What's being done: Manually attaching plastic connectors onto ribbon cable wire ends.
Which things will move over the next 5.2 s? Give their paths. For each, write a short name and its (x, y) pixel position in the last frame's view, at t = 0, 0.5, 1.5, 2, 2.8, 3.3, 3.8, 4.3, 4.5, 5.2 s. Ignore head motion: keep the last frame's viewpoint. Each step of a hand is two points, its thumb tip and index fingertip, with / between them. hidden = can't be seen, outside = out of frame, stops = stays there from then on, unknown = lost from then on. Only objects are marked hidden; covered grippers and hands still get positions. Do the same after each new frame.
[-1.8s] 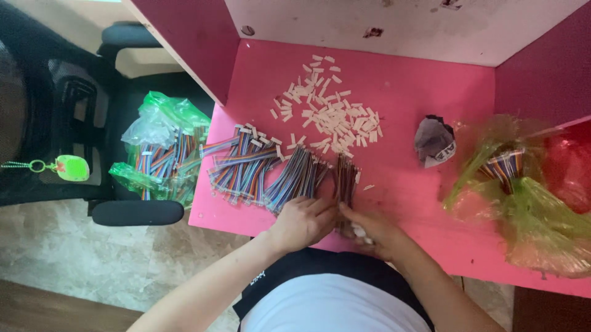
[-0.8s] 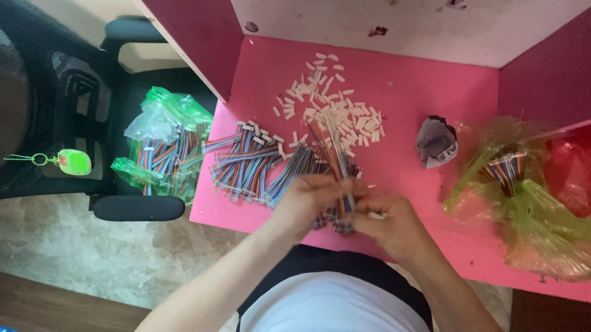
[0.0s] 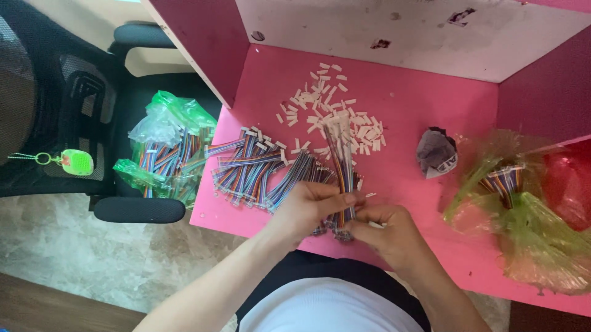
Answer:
rainbow ribbon cable: (344, 172) (319, 224) (317, 233) (318, 231) (321, 232) (324, 232) (322, 239) (317, 235) (313, 229) (312, 228)
handful of white plastic connectors: (375, 225) (377, 227) (381, 230) (381, 219) (382, 202) (382, 201) (379, 206) (376, 212) (375, 214) (370, 225)
left hand: (348, 196)/(356, 197) (332, 175)/(336, 182) (348, 204)/(353, 212) (349, 204)/(352, 212) (348, 206)/(354, 212) (350, 206)/(352, 215) (349, 211)/(355, 217) (348, 205)/(355, 211) (339, 200)/(346, 206) (338, 204)/(346, 209)
right hand: (347, 228)/(343, 230) (354, 220)/(346, 221) (366, 182)/(352, 196) (363, 187)/(352, 191) (358, 196)/(354, 193) (357, 194)/(353, 192) (355, 190)/(343, 193) (357, 185)/(347, 189) (376, 181)/(351, 179) (357, 198)/(347, 201)

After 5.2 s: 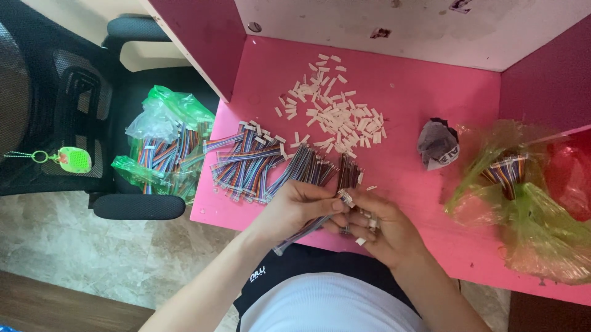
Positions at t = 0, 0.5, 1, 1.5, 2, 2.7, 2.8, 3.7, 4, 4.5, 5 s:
rainbow ribbon cable: (311, 226) (305, 227) (301, 224) (299, 221) (299, 221) (299, 219) (299, 219) (300, 218) (304, 219) (312, 222) (303, 221)
handful of white plastic connectors: (370, 222) (376, 224) (383, 230) (390, 227) (389, 227) (391, 226) (390, 219) (378, 208) (380, 210) (373, 210) (376, 208)
white plastic connector: (347, 198) (349, 208) (349, 212) (353, 210) (353, 211) (352, 208) (353, 208) (346, 206) (347, 209) (341, 207) (347, 205)
left hand: (337, 202)/(346, 207) (338, 215)/(340, 223) (337, 222)/(336, 229) (339, 218)/(336, 225) (340, 218)/(335, 226) (341, 217)/(336, 224) (342, 216)/(336, 223) (341, 218)/(333, 224) (334, 211)/(331, 221) (330, 213)/(322, 220) (337, 211)/(331, 221)
right hand: (356, 195)/(347, 198) (355, 218)/(343, 207) (359, 217)/(350, 215) (365, 213)/(354, 206) (364, 212)/(353, 205) (360, 207)/(351, 202) (362, 210)/(354, 204) (349, 209)/(345, 203) (352, 213)/(348, 205) (345, 213)/(342, 204) (351, 207)/(344, 202)

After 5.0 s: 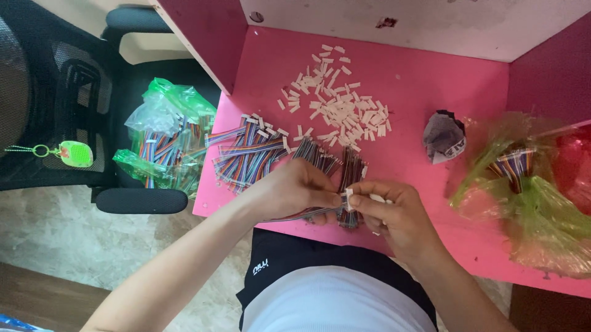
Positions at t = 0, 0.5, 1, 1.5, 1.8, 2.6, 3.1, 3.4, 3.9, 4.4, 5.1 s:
rainbow ribbon cable: (305, 213) (303, 208) (334, 162) (323, 177) (320, 195) (316, 232) (318, 230) (318, 226) (317, 226) (318, 234) (321, 232)
handful of white plastic connectors: (379, 200) (383, 215) (367, 219) (352, 222) (352, 239) (375, 215) (393, 196) (385, 191) hidden hidden (378, 225)
white plastic connector: (349, 197) (363, 194) hidden hidden hidden hidden hidden hidden hidden hidden hidden
left hand: (339, 203)/(333, 214) (338, 188)/(341, 199) (320, 146)/(333, 144) (327, 175)/(336, 181) (316, 147)/(331, 151) (349, 197)/(351, 204) (351, 195)/(352, 203) (349, 196)/(352, 204) (350, 192)/(350, 199) (346, 193)/(352, 200) (346, 197)/(350, 204)
right hand: (353, 199)/(346, 195) (372, 198)/(362, 192) (332, 212)/(326, 216) (328, 229)/(326, 227) (329, 248)/(329, 248) (360, 178)/(352, 191) (361, 178)/(353, 188) (359, 179)/(350, 180) (357, 176)/(347, 176) (363, 178)/(357, 199) (363, 176)/(351, 191)

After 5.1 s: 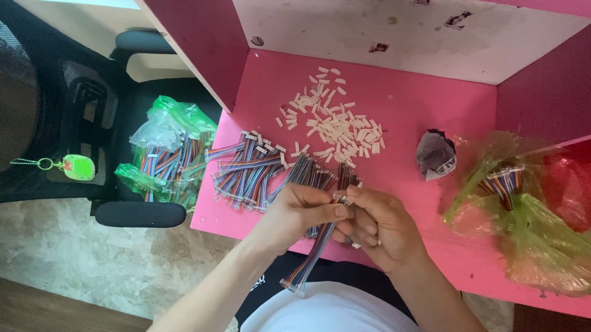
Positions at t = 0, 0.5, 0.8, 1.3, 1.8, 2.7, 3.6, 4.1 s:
rainbow ribbon cable: (319, 245) (321, 244) (322, 227) (311, 228) (303, 226) (300, 227) (299, 221) (298, 219)
handful of white plastic connectors: (374, 239) (365, 237) (368, 232) (372, 224) (371, 220) (385, 228) (389, 227) (390, 227)
white plastic connector: hidden hidden hidden (350, 196) (343, 196) (346, 209) (350, 206) (352, 207)
left hand: (343, 211)/(347, 217) (345, 210)/(351, 221) (340, 201)/(346, 207) (341, 203)/(349, 206) (335, 203)/(341, 208) (335, 217)/(337, 224) stops
right hand: (359, 190)/(348, 205) (352, 192)/(337, 194) (360, 186)/(339, 193) (357, 200)/(334, 192) (355, 194)/(340, 190) (359, 210)/(346, 204) (361, 205)/(348, 200) (363, 207)/(350, 199)

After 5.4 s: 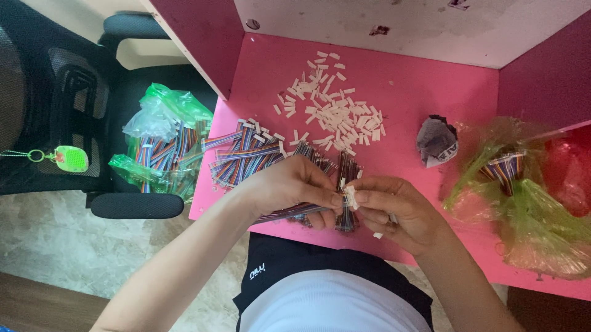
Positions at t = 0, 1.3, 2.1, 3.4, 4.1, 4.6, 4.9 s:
rainbow ribbon cable: (297, 210) (301, 208) (300, 214) (318, 189) stops
handful of white plastic connectors: (392, 219) (386, 195) (381, 192) (377, 192) (385, 189) stops
left hand: (340, 203)/(336, 212) (340, 203)/(336, 209) (339, 200)/(334, 208) (335, 198)/(330, 209) (334, 201)/(334, 186) stops
right hand: (362, 196)/(350, 190) (355, 196)/(351, 190) (351, 192)/(349, 188) (352, 189)/(347, 184) (361, 186)/(354, 182) stops

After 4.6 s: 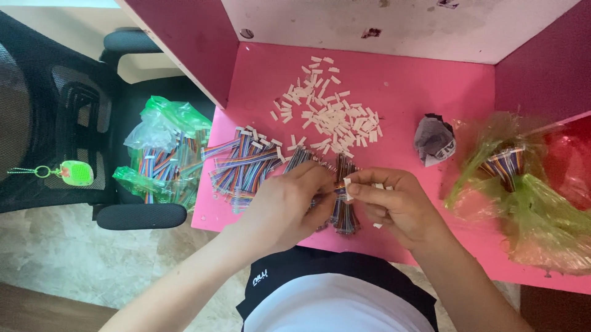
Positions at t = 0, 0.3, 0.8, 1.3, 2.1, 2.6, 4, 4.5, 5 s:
rainbow ribbon cable: (295, 196) (295, 195) (297, 196) (298, 196) (307, 200) (304, 205) (252, 156) stops
handful of white plastic connectors: (381, 189) (383, 189) (379, 188) (380, 190) (376, 195) (375, 196) hidden hidden (365, 223)
white plastic connector: (348, 189) (348, 190) (348, 189) (349, 189) (345, 189) (342, 192) (279, 154) stops
left hand: (330, 204)/(327, 190) (329, 206)/(327, 190) (329, 200)/(329, 183) (333, 204)/(330, 191) (333, 203)/(333, 195) (333, 198)/(331, 212) (295, 195)/(294, 187) (316, 231)/(321, 223) (328, 219)/(333, 202)
right hand: (354, 188)/(347, 183) (355, 188)/(347, 183) (356, 188)/(348, 184) (358, 187)/(350, 187) (347, 193)/(343, 185) (348, 196)/(341, 191) (542, 122)/(445, 152) (381, 184)/(374, 186) (348, 204)/(353, 222)

